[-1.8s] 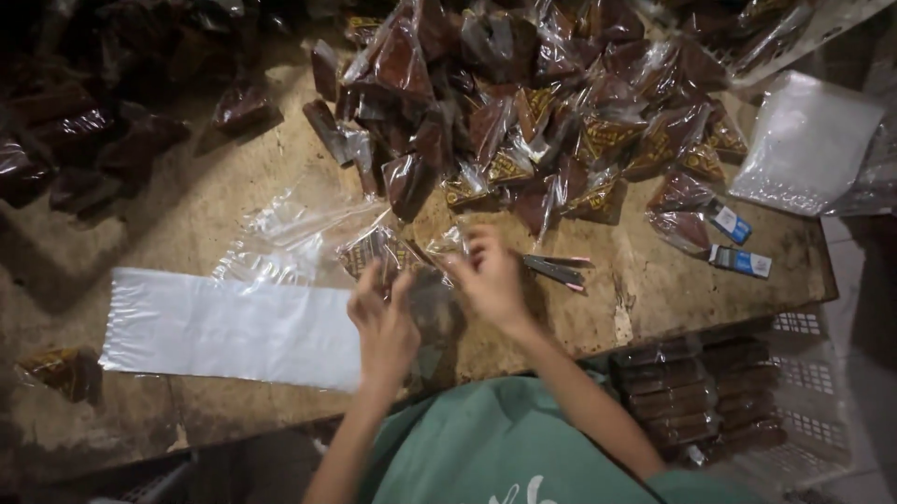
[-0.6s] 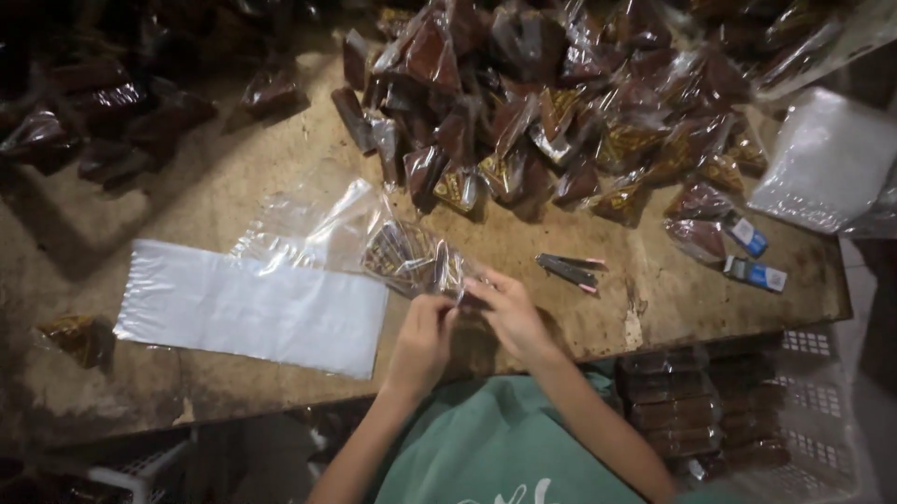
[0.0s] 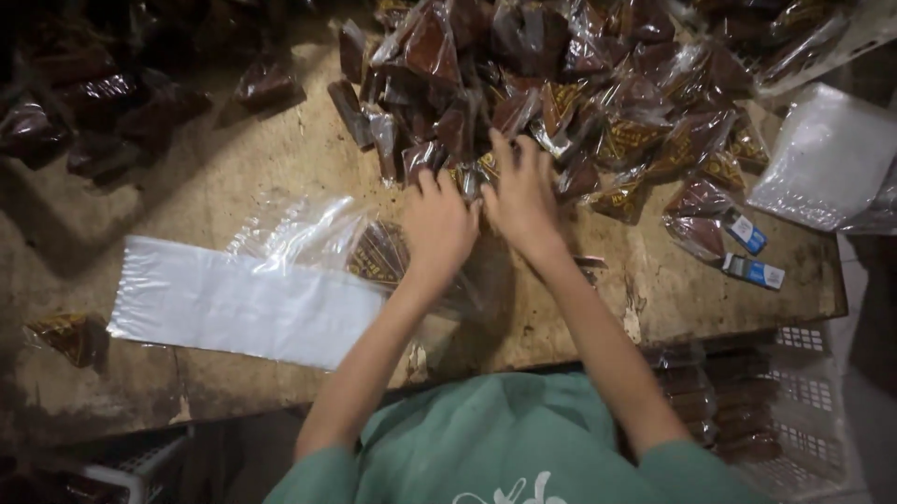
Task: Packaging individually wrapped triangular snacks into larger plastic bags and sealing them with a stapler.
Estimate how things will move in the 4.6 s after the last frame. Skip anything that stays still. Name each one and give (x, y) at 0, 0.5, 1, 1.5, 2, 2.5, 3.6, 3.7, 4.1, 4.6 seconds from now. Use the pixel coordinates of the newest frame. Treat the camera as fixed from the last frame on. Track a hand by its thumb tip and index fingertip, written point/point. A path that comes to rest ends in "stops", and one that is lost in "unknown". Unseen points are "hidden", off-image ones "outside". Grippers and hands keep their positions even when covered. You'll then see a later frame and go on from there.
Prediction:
clear plastic bag: (378, 255) (385, 254) (389, 247) (365, 223) (376, 228) (367, 217) (378, 228) (376, 228) (380, 226) (412, 248)
wrapped triangular snack: (457, 182) (463, 257) (448, 266) hidden hidden hidden hidden hidden hidden hidden
wrapped triangular snack: (498, 168) (509, 245) (483, 277) hidden hidden hidden hidden hidden hidden hidden
wrapped triangular snack: hidden hidden hidden hidden hidden (461, 148) (490, 298) (461, 307) (436, 264) hidden
left hand: (466, 204)/(441, 183) (489, 285)/(483, 233) (485, 316)/(468, 269) (393, 273)/(397, 282) (419, 293)/(423, 275) (414, 289)/(419, 268) (428, 301)/(431, 294) (431, 300)/(434, 297) (459, 301)/(457, 295) (497, 325)/(494, 277)
right hand: (484, 190)/(495, 142) (477, 264)/(506, 218) (470, 297)/(477, 257) (459, 231)/(471, 217) (465, 222)/(493, 192) (437, 129)/(493, 141) (498, 320)/(474, 277) (475, 330)/(448, 291) (458, 280)/(447, 266) (528, 252)/(503, 277)

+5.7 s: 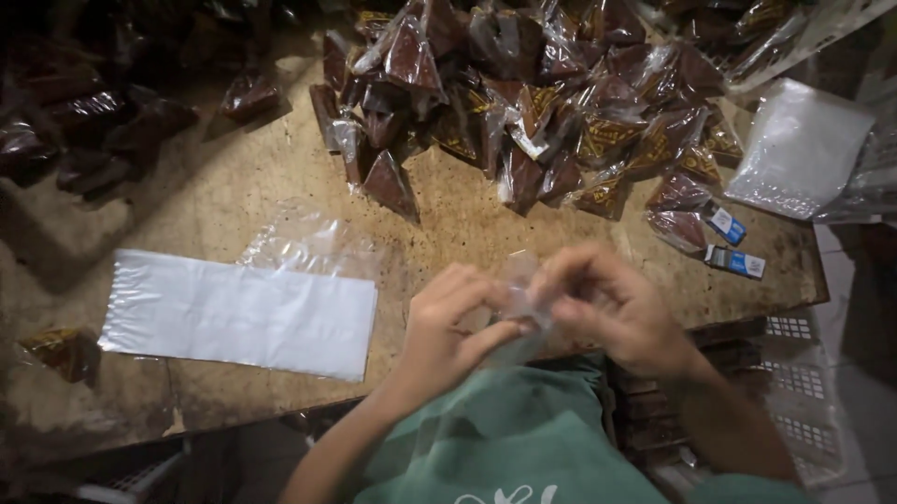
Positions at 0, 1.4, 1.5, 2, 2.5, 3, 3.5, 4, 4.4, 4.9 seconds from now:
black and pink stapler: hidden (659, 248) (690, 254) (656, 274) (680, 224) (609, 240) stops
clear plastic bag: (516, 308) (570, 285) (572, 274) (555, 272) (596, 278) (709, 315) (703, 406) hidden hidden hidden
clear plastic bag: (308, 249) (308, 249) (308, 249) (308, 249) (308, 249) (308, 249) (349, 272) (345, 257) (343, 253) (351, 255)
left hand: (534, 334)/(518, 313) (589, 287)/(583, 278) (587, 279)/(590, 266) (604, 289)/(601, 282) (599, 309)/(598, 244) (554, 291)/(509, 228) (431, 307)/(409, 293) (445, 348)/(418, 327) (452, 314)/(423, 311) (466, 313)/(439, 301)
right hand: (535, 326)/(554, 309) (690, 224)/(645, 224) (763, 247)/(680, 243) (698, 284)/(626, 265) (740, 191)/(680, 220) (667, 355)/(753, 377) (684, 402)/(731, 427) (476, 27)/(488, 31) (470, 134)/(488, 96) (508, 248)/(522, 221)

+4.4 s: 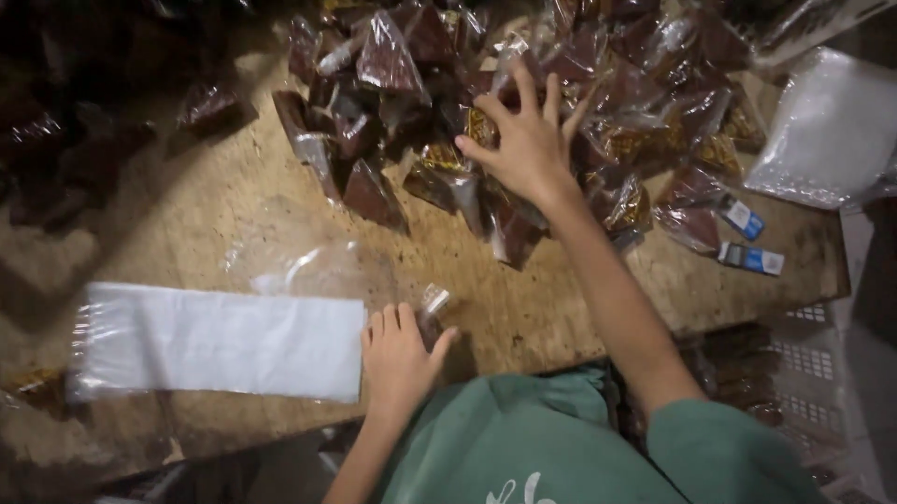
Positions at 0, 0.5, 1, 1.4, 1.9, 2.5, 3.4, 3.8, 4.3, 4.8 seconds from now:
clear plastic bag: (325, 273) (333, 277) (337, 281) (338, 261) (330, 302) (333, 287) (331, 283) (334, 271) (344, 278) (343, 281)
wrapped triangular snack: hidden hidden (444, 204) (486, 292) (436, 331) (428, 309) (411, 313) (414, 313) (418, 312) hidden
wrapped triangular snack: (371, 195) (371, 195) (371, 195) (371, 195) (371, 195) (371, 195) (503, 260) (526, 272) (523, 264) (467, 312)
left hand: (446, 328)/(416, 325) (461, 327)/(432, 314) (428, 313)/(414, 318) (421, 337)/(420, 336) (425, 346)/(422, 341) (439, 345)/(438, 340) (470, 332)/(466, 340) (473, 312)/(479, 278) (503, 339)/(495, 288) (476, 355)/(451, 289)
right hand: (455, 137)/(475, 88) (504, 254)/(518, 224) (417, 226)/(437, 189) (473, 324)/(485, 265) (449, 356)/(424, 319) (440, 320)/(434, 287) (479, 283)/(508, 236) (528, 292)/(527, 264) (498, 292)/(539, 242) (453, 348)/(469, 288)

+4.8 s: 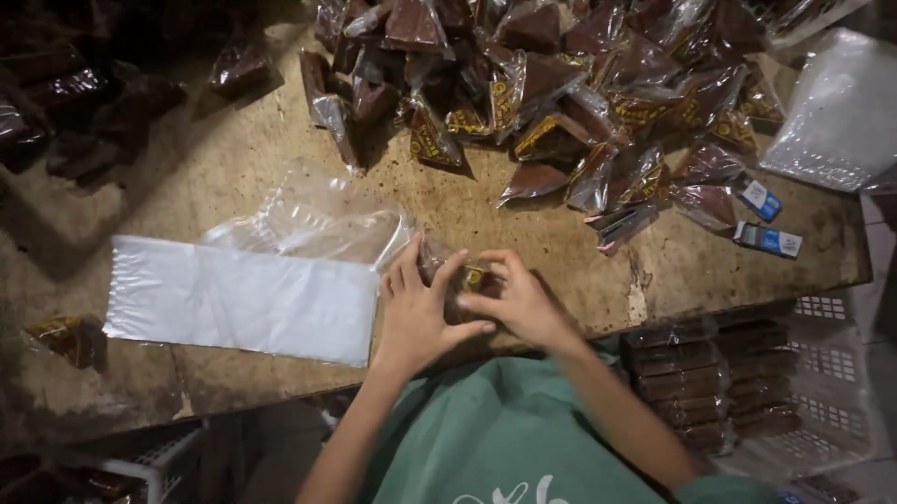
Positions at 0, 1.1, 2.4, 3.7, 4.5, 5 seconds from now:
clear plastic bag: (357, 235) (367, 221) (374, 219) (381, 234) (383, 232) (359, 203)
wrapped triangular snack: (533, 182) (503, 235) (457, 296) hidden hidden hidden
wrapped triangular snack: (435, 140) (435, 140) (435, 140) (430, 168) (434, 255) hidden
wrapped triangular snack: hidden hidden hidden (569, 207) (474, 266) hidden
left hand: (484, 320)/(462, 252) (416, 277)/(411, 201) (418, 286)/(419, 281) (446, 203)/(429, 198) (481, 289)/(472, 250) (391, 259)/(397, 258)
right hand: (462, 313)/(479, 257) (479, 258)/(480, 239) (472, 314)/(449, 264) (557, 217)/(575, 194) (482, 287)/(483, 237) (534, 176)/(558, 128)

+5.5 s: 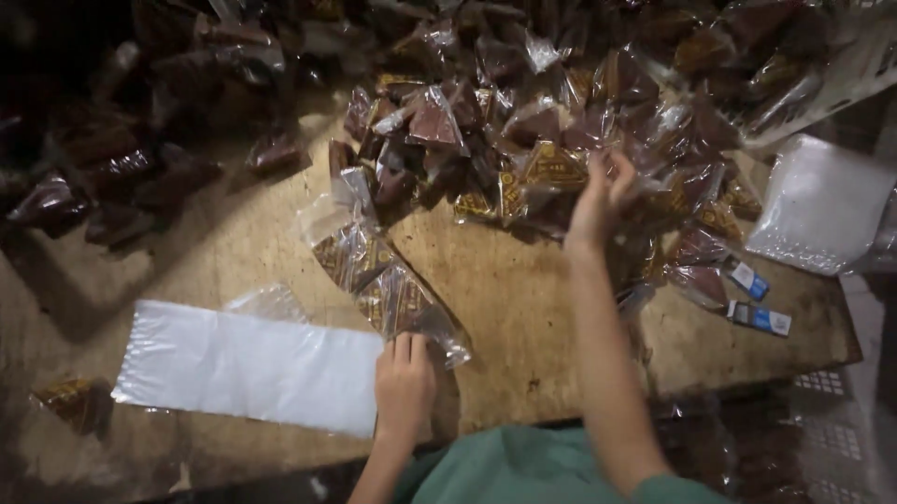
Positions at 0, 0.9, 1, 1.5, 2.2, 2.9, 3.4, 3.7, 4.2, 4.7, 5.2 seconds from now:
black and pink stapler: (635, 298) (635, 298) (635, 298) (635, 298) (635, 298) (635, 298) (635, 298) (631, 288) (654, 285) (646, 308) (673, 288)
clear plastic bag: (378, 280) (387, 277) (390, 272) (418, 307) (532, 321) (555, 359) (574, 373) (573, 350) (564, 335) (564, 333) (527, 304)
wrapped triangular snack: (611, 171) (470, 322) (454, 302) hidden hidden hidden hidden hidden hidden hidden hidden
left hand: (422, 352)/(425, 337) (455, 349)/(453, 346) (462, 346)/(461, 342) (508, 387)/(492, 342) (526, 341)/(524, 308) (563, 354)/(545, 355) (580, 333)/(559, 349) (603, 396)/(596, 353) (569, 333)/(565, 326) (600, 344)/(600, 333) (548, 332)/(545, 264)
right hand: (580, 152)/(583, 149) (475, 315)/(468, 302) (469, 318)/(465, 291) (525, 313)/(497, 311) (599, 338)/(592, 313) (584, 341)/(580, 316) (581, 348)/(565, 352) (620, 278)/(630, 296) (680, 235)/(663, 225) (675, 296)/(635, 309) (688, 260)/(680, 271)

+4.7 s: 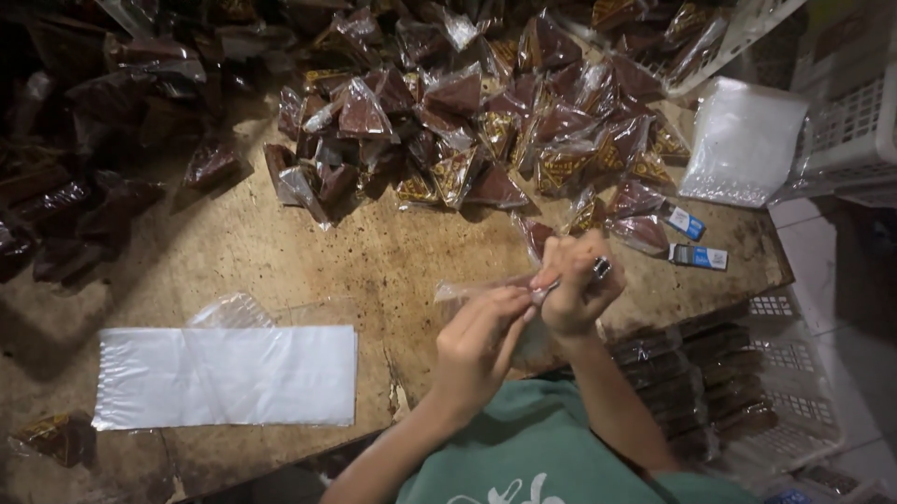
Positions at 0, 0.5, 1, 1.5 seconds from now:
black and pink stapler: (582, 276) (618, 253) (584, 281) (584, 281)
clear plastic bag: (498, 308) (480, 287) (703, 332) (755, 352)
left hand: (534, 314)/(531, 304) (505, 310)/(493, 247) (477, 290)/(444, 255) (358, 311)/(342, 298)
right hand: (590, 261)/(564, 277) (620, 225)/(617, 237) (661, 358)/(746, 363) (757, 384)/(758, 386)

